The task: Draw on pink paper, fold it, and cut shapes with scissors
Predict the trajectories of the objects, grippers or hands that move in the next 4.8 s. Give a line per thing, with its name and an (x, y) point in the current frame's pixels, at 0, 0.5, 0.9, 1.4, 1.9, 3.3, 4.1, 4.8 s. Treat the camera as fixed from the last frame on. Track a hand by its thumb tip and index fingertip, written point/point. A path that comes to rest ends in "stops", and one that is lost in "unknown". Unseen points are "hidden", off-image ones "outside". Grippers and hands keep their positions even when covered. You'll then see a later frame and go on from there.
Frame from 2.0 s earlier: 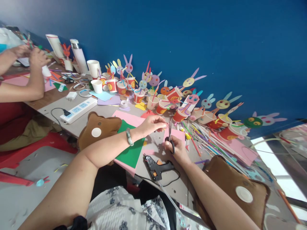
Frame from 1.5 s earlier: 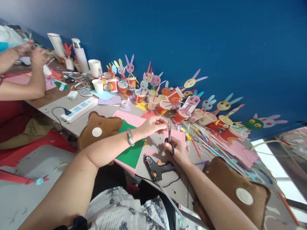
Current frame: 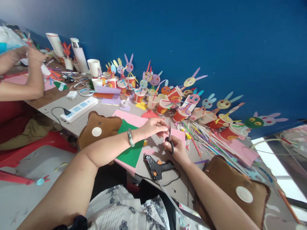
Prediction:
black-handled scissors: (169, 137) (170, 136) (170, 136) (171, 136) (170, 136) (178, 135) (183, 131) (194, 130)
small pink paper piece: (167, 128) (168, 128) (167, 127) (167, 127) (167, 127) (148, 140) hidden hidden
left hand: (170, 128)/(166, 127) (170, 128)/(165, 127) (171, 127)/(165, 126) (171, 129)/(166, 129) (170, 127)/(165, 128) (149, 142)/(146, 140) (159, 131)/(160, 129) (159, 128)/(163, 126)
right hand: (163, 141)/(167, 145) (163, 141)/(168, 145) (162, 141)/(169, 145) (163, 141)/(169, 145) (163, 141)/(169, 145) (168, 136)/(175, 142) (173, 131)/(176, 137) (184, 129)/(182, 136)

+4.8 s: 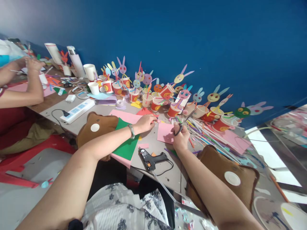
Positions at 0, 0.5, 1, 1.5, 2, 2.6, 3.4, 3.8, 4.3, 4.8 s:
black-handled scissors: (184, 123) (181, 124) (179, 125) (178, 126) stops
left hand: (154, 123)/(157, 122) (162, 124)/(161, 125) (155, 124)/(154, 125) (140, 132)/(141, 134) (131, 134)/(143, 134) (135, 133)/(140, 137) (161, 119)/(160, 117) (161, 119)/(160, 117) (173, 114)/(174, 113) (173, 114)/(177, 110)

